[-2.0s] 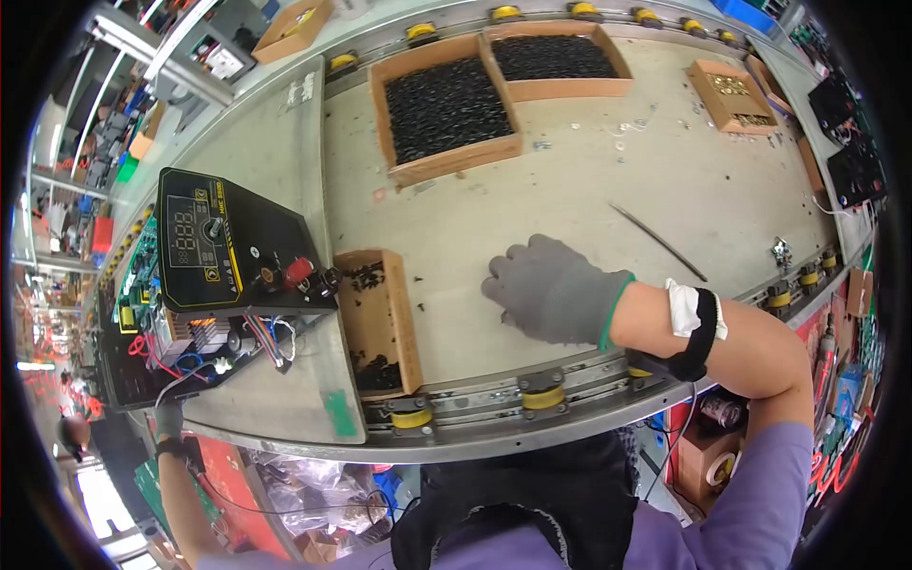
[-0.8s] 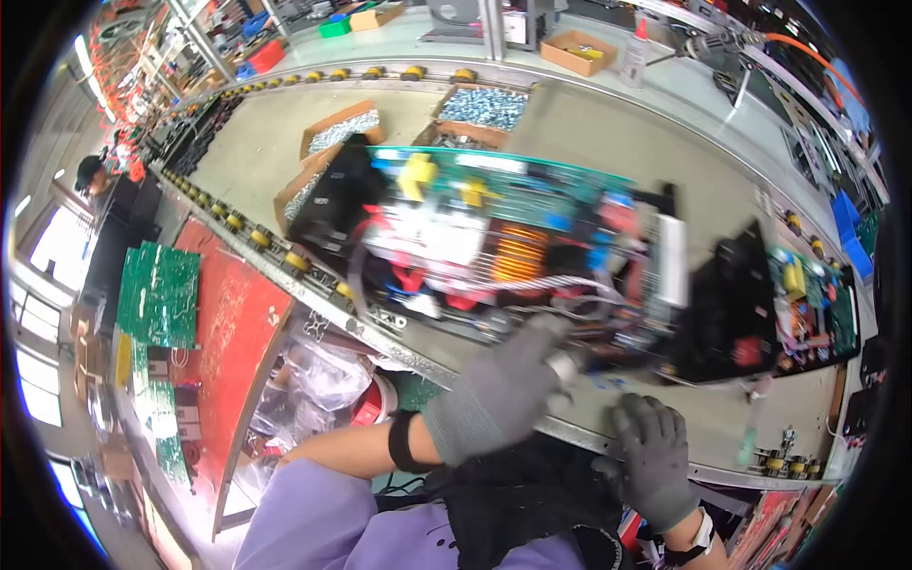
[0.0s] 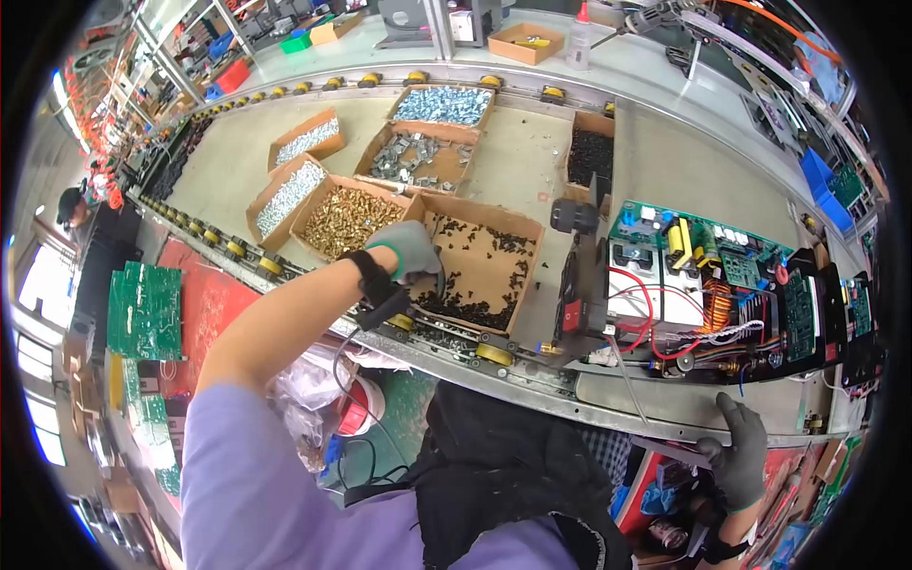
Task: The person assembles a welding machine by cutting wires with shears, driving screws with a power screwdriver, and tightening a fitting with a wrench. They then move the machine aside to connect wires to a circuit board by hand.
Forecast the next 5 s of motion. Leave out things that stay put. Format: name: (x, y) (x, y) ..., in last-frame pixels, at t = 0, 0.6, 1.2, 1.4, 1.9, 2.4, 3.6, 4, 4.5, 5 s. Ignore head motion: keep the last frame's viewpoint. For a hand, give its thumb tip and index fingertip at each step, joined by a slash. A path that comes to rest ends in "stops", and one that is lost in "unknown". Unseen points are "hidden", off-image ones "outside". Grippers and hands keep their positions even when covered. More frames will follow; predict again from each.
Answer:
open welding machine with twisted white wires: (691, 296) (691, 296) (691, 296) (691, 296) (691, 296) (688, 302) (667, 309) (663, 313) (662, 309) (661, 304)
teal-handled pliers: (435, 259) (420, 242) (675, 489) (719, 504) (767, 458) (753, 407) (746, 369) (729, 401) (734, 397) (747, 382)
left hand: (445, 270)/(419, 270) (408, 238)/(396, 255) (623, 510)/(643, 462) (672, 491)/(679, 470) (723, 444)/(724, 434) (688, 391)/(709, 358) (696, 379)/(702, 361) (689, 391)/(695, 372) stops
right hand: (696, 447)/(725, 398) (659, 471)/(689, 426) (599, 504)/(678, 420) (676, 504)/(749, 432) (764, 504)/(769, 479) (727, 458)/(740, 445) (752, 377)/(744, 356) (712, 441)/(712, 432) (720, 437)/(724, 431) (760, 399)/(753, 384)

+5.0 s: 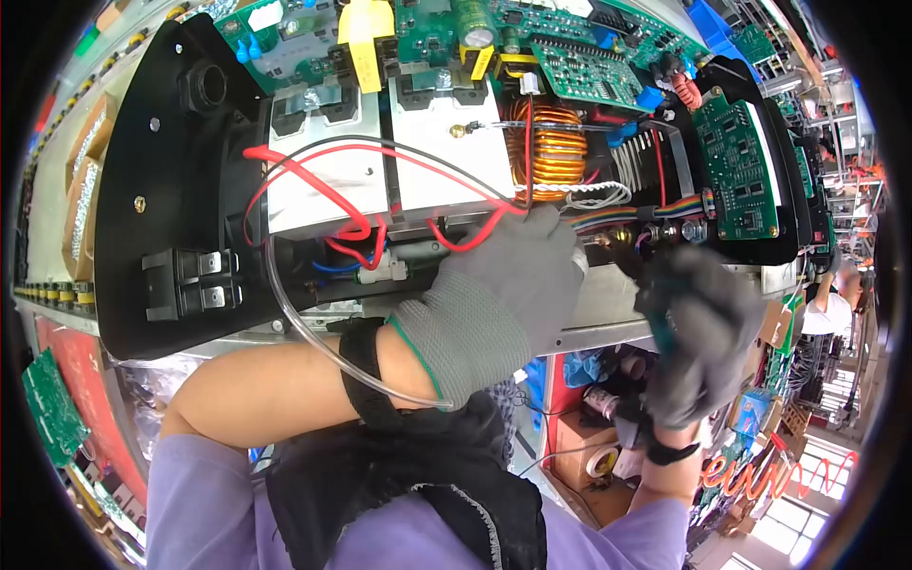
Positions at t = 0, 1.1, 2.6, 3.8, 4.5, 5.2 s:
open welding machine with twisted white wires: (456, 171) (421, 167) (277, 170) (103, 182) (44, 180) (44, 180)
open welding machine with coiled red wires: (801, 178) (801, 178) (801, 178) (801, 178) (382, 78) (372, 94)
teal-handled pliers: (653, 292) (624, 256) (504, 308) (513, 336) (602, 203) (573, 109)
grey conveyor pallet with green tape: hidden hidden hidden (352, 144) (260, 186) (260, 186)
left hand: (540, 294)/(552, 260) (535, 281)/(537, 250) (419, 290)/(438, 243) (181, 248)/(188, 226) (488, 232)/(519, 157) (471, 215)/(490, 145)
right hand: (682, 321)/(666, 296) (671, 256)/(638, 223) (494, 388)/(481, 375) (485, 378)/(481, 308) (586, 259)/(588, 245) (606, 121)/(569, 83)

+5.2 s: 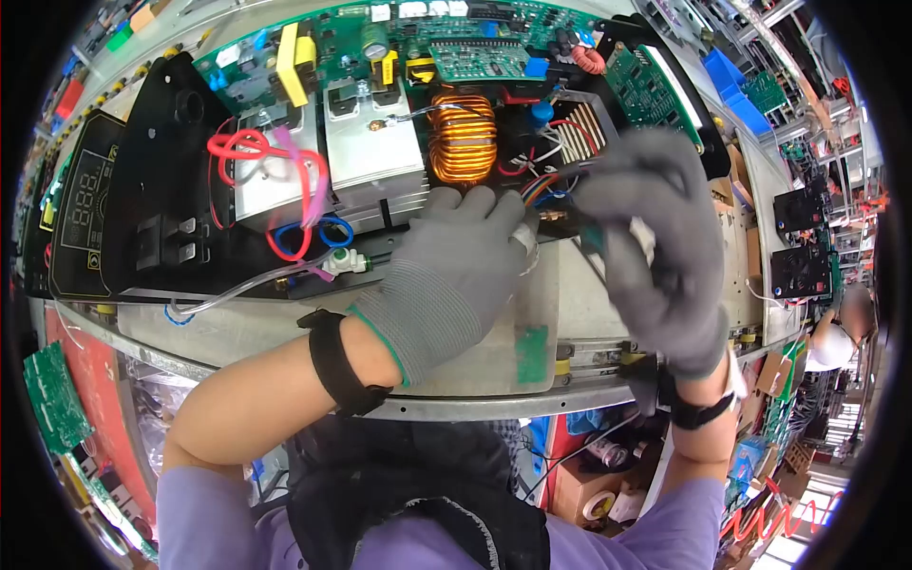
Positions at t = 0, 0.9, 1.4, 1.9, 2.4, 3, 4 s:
open welding machine with coiled red wires: (406, 164) (384, 160) stops
teal-handled pliers: (591, 228) (565, 251) (568, 260) (590, 260) (567, 259) (562, 215) (560, 264)
left hand: (493, 294)/(514, 231) (494, 269)/(512, 226) (492, 273)/(501, 246) (487, 268)/(512, 231) (492, 266)/(514, 229) (493, 274)/(509, 240) (489, 271)/(500, 248)
right hand: (619, 236)/(591, 207) (585, 282)/(554, 256) (566, 321)/(537, 303) (630, 291)/(608, 263) (598, 307)/(580, 296) (613, 206)/(585, 183) (603, 309)/(580, 288)

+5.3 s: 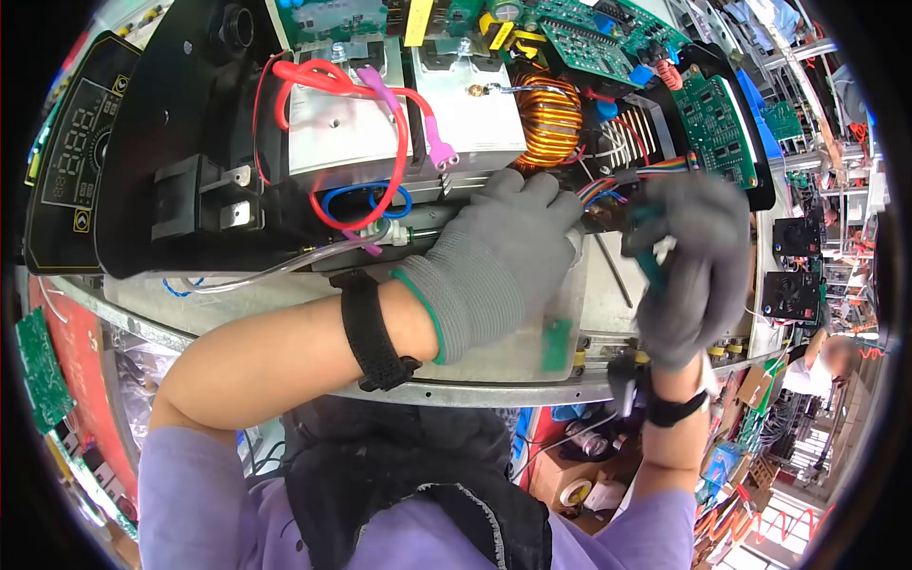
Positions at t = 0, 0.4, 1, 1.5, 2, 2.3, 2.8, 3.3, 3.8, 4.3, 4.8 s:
open welding machine with twisted white wires: (71, 157) (71, 157) (71, 157) (71, 157) (71, 157) (71, 157) (71, 157) (288, 167) (402, 196) (521, 343) (521, 343)
open welding machine with coiled red wires: (449, 128) (450, 124) (457, 124) (460, 113) (482, 116) (515, 117) (765, 300) stops
teal-handled pliers: (644, 239) (621, 269) (613, 268) (669, 237) (732, 427) (697, 469) (681, 424) (700, 380) (735, 401) hidden hidden
red and silver power screwdriver: hidden hidden hidden hidden hidden hidden hidden (746, 449) (727, 449) (707, 449) (684, 448)
left hand: (532, 264)/(552, 241) (533, 263)/(560, 235) (529, 265)/(553, 238) (554, 255)/(560, 233) (597, 210)/(601, 196) (625, 213)/(620, 205) (314, 318)/(302, 299) (400, 288)/(434, 278) (508, 308)/(517, 287) (473, 487)/(500, 440) (164, 212)/(176, 180)
right hand: (686, 241)/(667, 217) (644, 316)/(633, 296) (625, 326)/(618, 314) (727, 175)/(717, 151) (783, 487)/(764, 463) (747, 528)/(732, 502) (731, 493)/(731, 484) (691, 378)/(697, 376) (731, 399)/(741, 391) (714, 415)/(727, 411) (639, 463)/(662, 422)

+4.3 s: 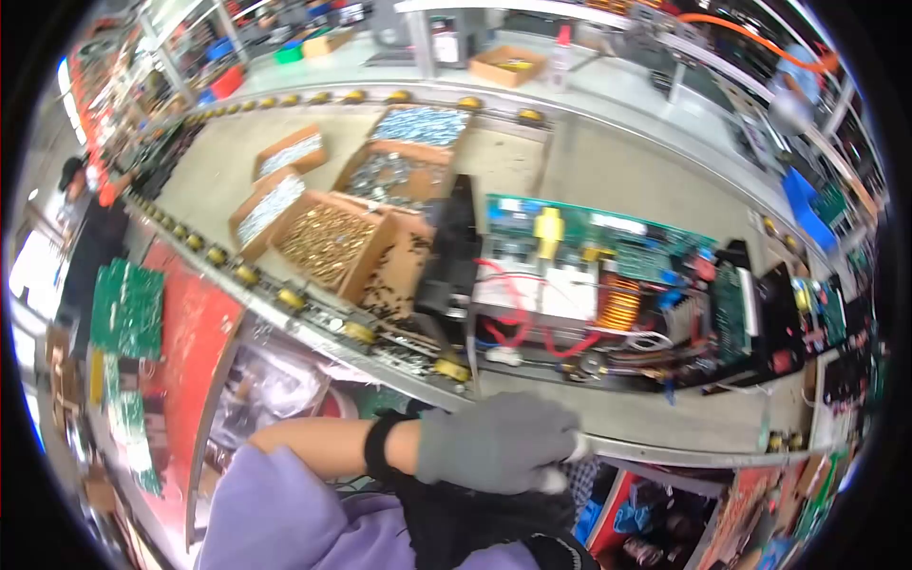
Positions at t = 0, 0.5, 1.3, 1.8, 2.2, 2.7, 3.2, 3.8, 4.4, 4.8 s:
open welding machine with twisted white wires: (598, 292) (598, 292) (598, 292) (598, 292) (598, 292) (598, 292) (668, 320) (667, 328) (645, 321) (680, 340)
red and silver power screwdriver: (750, 494) (729, 492) (559, 487) (588, 502) (654, 523) (724, 489) (751, 423) (752, 404) (748, 400) (733, 474)
left hand: (559, 468)/(584, 432) (341, 261)/(355, 244) (320, 231)/(342, 228) (548, 422)/(542, 443) (651, 432)/(630, 452) (665, 449)/(636, 461) (797, 263)/(775, 265) (799, 281)/(776, 284) (781, 262)/(764, 269) (762, 301)/(760, 254)
right hand: (768, 499)/(781, 496) (689, 513)/(712, 484) (558, 530)/(568, 491) (557, 534)/(581, 494) (600, 546)/(625, 517) (681, 515)/(664, 488) (704, 430)/(688, 417) (718, 413)/(697, 405) (709, 417)/(702, 412) (670, 517)/(686, 469)

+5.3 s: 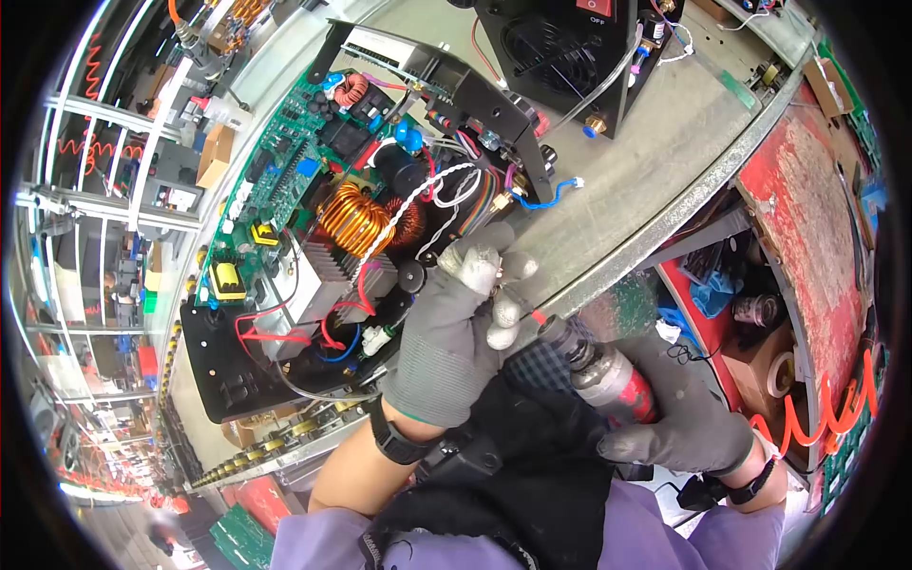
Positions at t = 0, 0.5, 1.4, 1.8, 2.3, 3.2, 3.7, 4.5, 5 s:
open welding machine with twisted white wires: (356, 228) (356, 228) (355, 218) (379, 236) (383, 253) (398, 267) (388, 244) (354, 237) (353, 244)
red and silver power screwdriver: (613, 385) (602, 394) (554, 288) (548, 306) hidden hidden (577, 331) (810, 232) (807, 214)
left hand: (474, 254)/(502, 234) (454, 265)/(483, 235) (317, 79)/(334, 90) (370, 151)/(394, 143) (379, 172)/(400, 171) (397, 191)/(412, 198) (377, 149)/(395, 160) (196, 137)/(212, 143) (245, 140)/(277, 154)
right hand: (594, 455)/(605, 352) (593, 439)/(584, 378) (514, 308)/(549, 272) (489, 296)/(535, 263) (468, 325)/(530, 254) (481, 331)/(538, 259) (527, 363)/(576, 274) (801, 248)/(825, 217) (807, 123)/(808, 113)

